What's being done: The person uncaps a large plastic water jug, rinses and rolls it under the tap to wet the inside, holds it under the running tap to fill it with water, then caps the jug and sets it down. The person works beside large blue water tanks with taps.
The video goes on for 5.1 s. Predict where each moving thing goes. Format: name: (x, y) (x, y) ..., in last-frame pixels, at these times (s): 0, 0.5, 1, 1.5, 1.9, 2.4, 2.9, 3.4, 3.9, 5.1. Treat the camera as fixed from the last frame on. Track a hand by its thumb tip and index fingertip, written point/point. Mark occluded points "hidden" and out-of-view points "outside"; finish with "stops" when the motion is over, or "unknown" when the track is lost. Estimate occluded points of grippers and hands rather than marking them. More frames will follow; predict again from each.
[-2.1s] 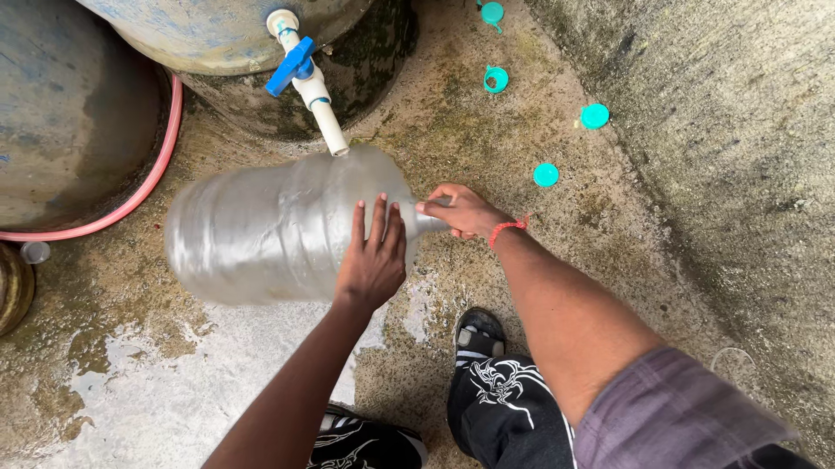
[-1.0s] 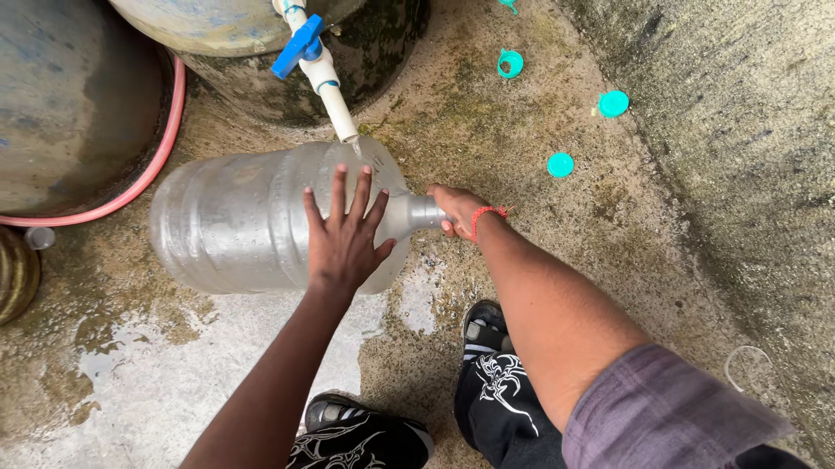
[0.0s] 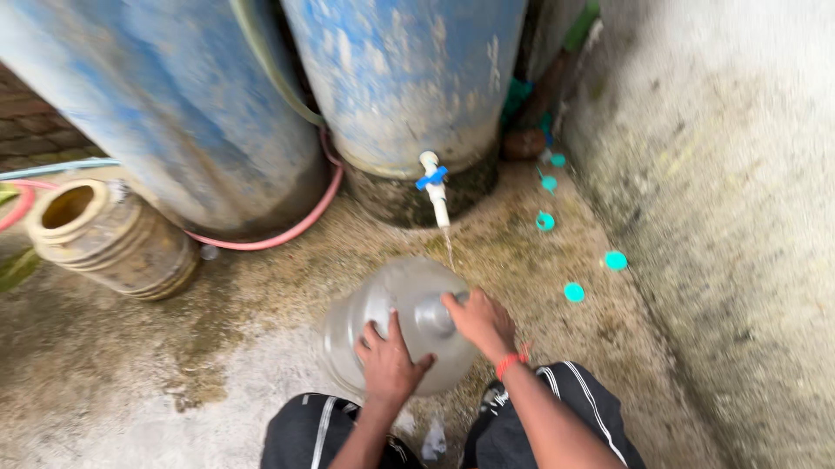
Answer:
large clear plastic water jug: (404, 328) (429, 331) (419, 324) (422, 322) (415, 317) (442, 342) (443, 350) (441, 331) (441, 332) (427, 336)
left hand: (432, 363)/(388, 312) (442, 364)/(394, 307) (435, 353)/(384, 302) (448, 349)/(384, 304) (397, 280)/(378, 285) (438, 313)/(411, 288) (453, 323)/(424, 294) (458, 334)/(430, 305) (438, 303)/(421, 282) (444, 300)/(392, 282)
right hand: (445, 295)/(472, 298) (429, 311)/(461, 293) (421, 320)/(438, 270) (417, 303)/(441, 274) (415, 260)/(442, 247) (433, 259)/(461, 266) (437, 262)/(463, 271) (441, 228)/(458, 243) (482, 262)/(477, 260) (451, 315)/(470, 272)

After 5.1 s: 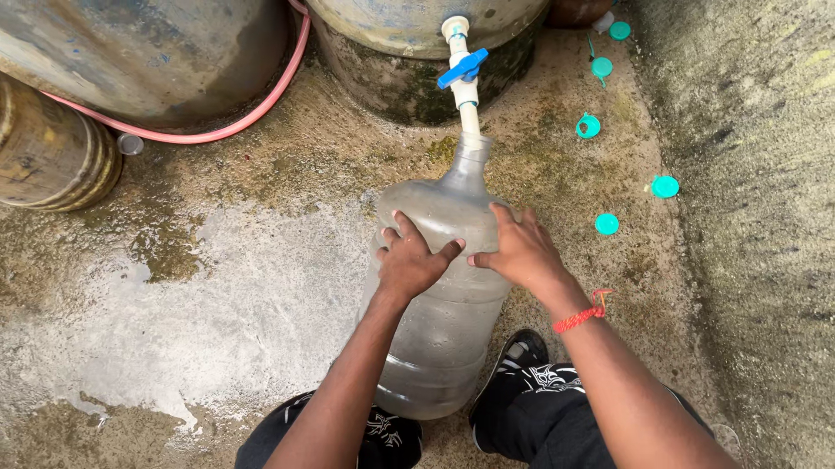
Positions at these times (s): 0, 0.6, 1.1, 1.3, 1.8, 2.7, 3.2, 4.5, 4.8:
large clear plastic water jug: (437, 289) (434, 288) (441, 288) (440, 290) (443, 287) (439, 290) (410, 280) (470, 289) (434, 290)
left hand: (462, 245)/(390, 211) (451, 237)/(381, 207) (439, 212)/(387, 212) (438, 219)/(380, 214) (445, 235)/(377, 228) (481, 258)/(466, 207) (375, 206)/(333, 212) (462, 254)/(456, 202) (422, 235)/(425, 181)
right hand: (471, 267)/(498, 205) (497, 209)/(522, 218) (516, 188)/(516, 206) (526, 199)/(535, 216) (525, 187)/(509, 223) (484, 238)/(494, 194) (491, 205)/(507, 215) (476, 254)/(493, 185) (465, 271)/(455, 198)

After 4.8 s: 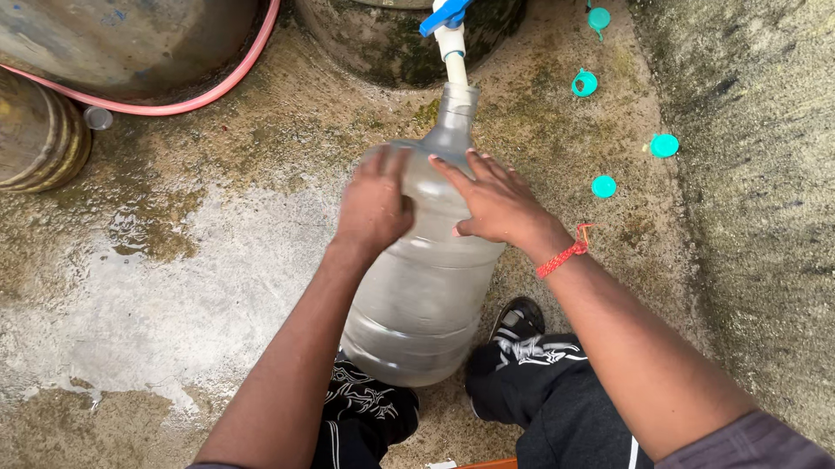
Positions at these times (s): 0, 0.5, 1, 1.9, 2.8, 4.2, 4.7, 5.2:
large clear plastic water jug: (424, 255) (401, 249) (395, 239) (463, 250) (415, 250) (472, 249) (451, 255) (454, 261)
left hand: (410, 198)/(410, 139) (389, 188)/(347, 131) (403, 186)/(329, 170) (446, 207)/(410, 158) (388, 196)/(367, 141) (496, 192)/(467, 149) (424, 201)/(402, 146) (443, 208)/(412, 155)
right hand: (457, 235)/(444, 157) (442, 191)/(483, 155) (475, 139)/(467, 187) (476, 200)/(518, 143) (456, 232)/(473, 151) (498, 182)/(520, 134) (462, 215)/(476, 142) (488, 224)/(481, 149)

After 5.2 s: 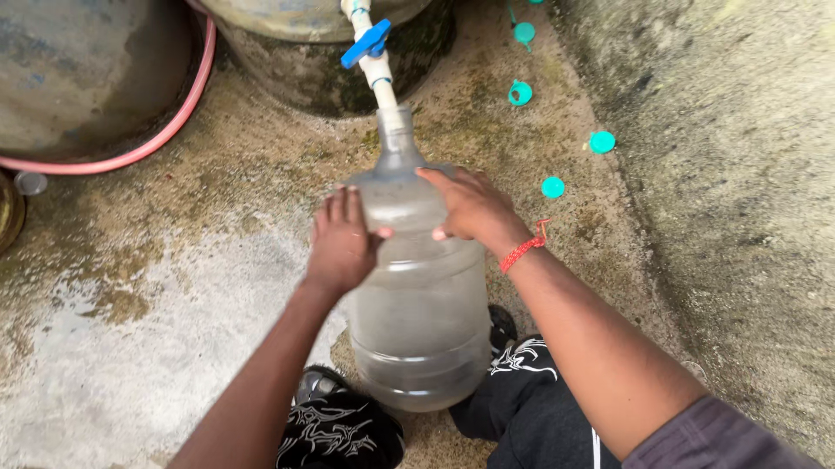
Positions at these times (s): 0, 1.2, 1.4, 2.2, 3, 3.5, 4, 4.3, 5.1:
large clear plastic water jug: (412, 280) (412, 285) (419, 288) (384, 286) (423, 284) (405, 282) (416, 256) (409, 238) (404, 240)
blue tap handle: (367, 44) (367, 44) (367, 44) (367, 44) (367, 44) (367, 44) (374, 32) (374, 37) (371, 27)
left hand: (394, 230)/(356, 182) (337, 194)/(333, 212) (375, 206)/(335, 221) (327, 184)/(317, 193) (377, 200)/(332, 206) (336, 174)/(301, 168) (405, 48)/(365, 22) (399, 50)/(373, 44) (392, 86)/(370, 23)
right hand: (440, 239)/(422, 168) (438, 175)/(461, 162) (418, 185)/(430, 145) (408, 223)/(445, 172) (413, 238)/(408, 168) (378, 247)/(388, 175) (378, 256)/(390, 185) stops

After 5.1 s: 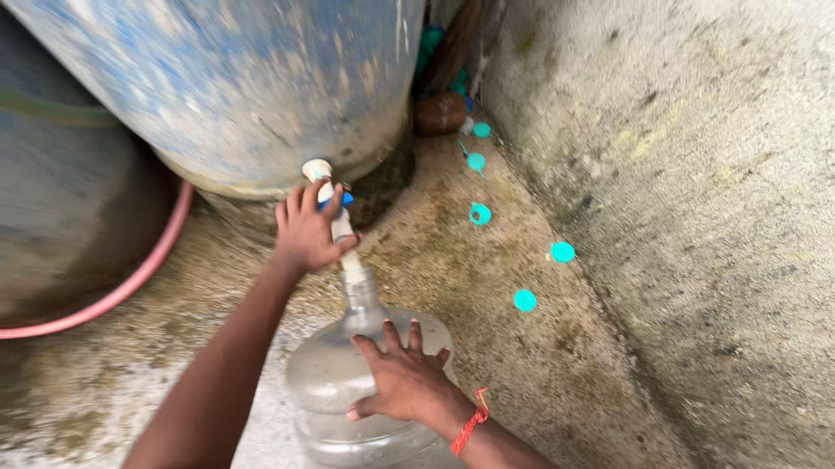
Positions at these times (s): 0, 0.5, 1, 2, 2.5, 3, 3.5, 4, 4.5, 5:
large clear plastic water jug: (376, 401) (379, 399) (375, 430) (348, 415) (360, 468) (360, 468) (360, 468) (360, 468) (351, 421) (311, 441)
left hand: (357, 237)/(334, 186) (286, 367)/(269, 371) (298, 366)/(283, 367) (341, 435)/(293, 422) outside unknown
right hand: (350, 424)/(357, 336) (385, 309)/(425, 283) (384, 334)/(438, 323) (384, 433)/(404, 377) outside/(396, 454) outside outside outside (364, 410)/(382, 343) outside/(270, 385)

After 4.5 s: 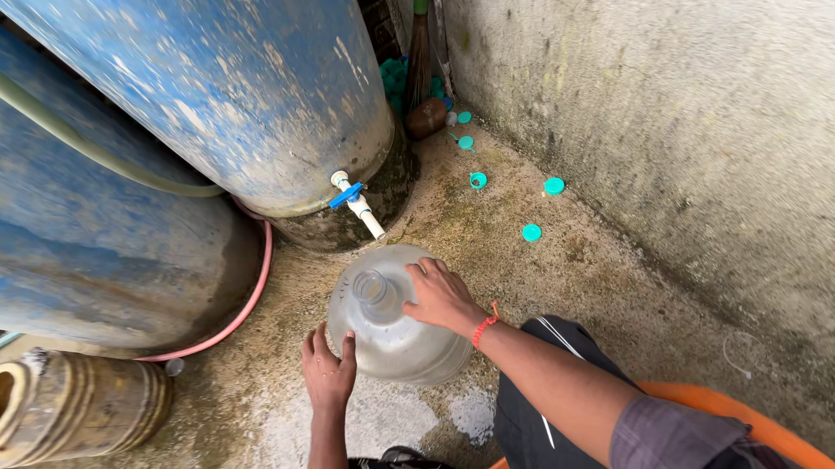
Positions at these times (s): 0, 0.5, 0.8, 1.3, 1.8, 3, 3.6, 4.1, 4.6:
large clear plastic water jug: (398, 315) (381, 342) (377, 366) (419, 321) (404, 313) (379, 363) (389, 328) (412, 309) (377, 362)
left hand: (350, 335)/(322, 322) (286, 338)/(306, 340) (289, 364)/(303, 368) (356, 331)/(352, 333) (366, 340)/(350, 350) (293, 378)/(305, 365) (316, 351)/(332, 347) (375, 328)/(382, 319) (275, 392)/(296, 370)
right hand: (406, 309)/(408, 268) (363, 372)/(345, 309) (370, 403)/(336, 341) (437, 326)/(405, 279) (397, 310)/(398, 271) (363, 404)/(343, 347) (370, 350)/(374, 295) (388, 302)/(406, 268) (354, 398)/(329, 351)

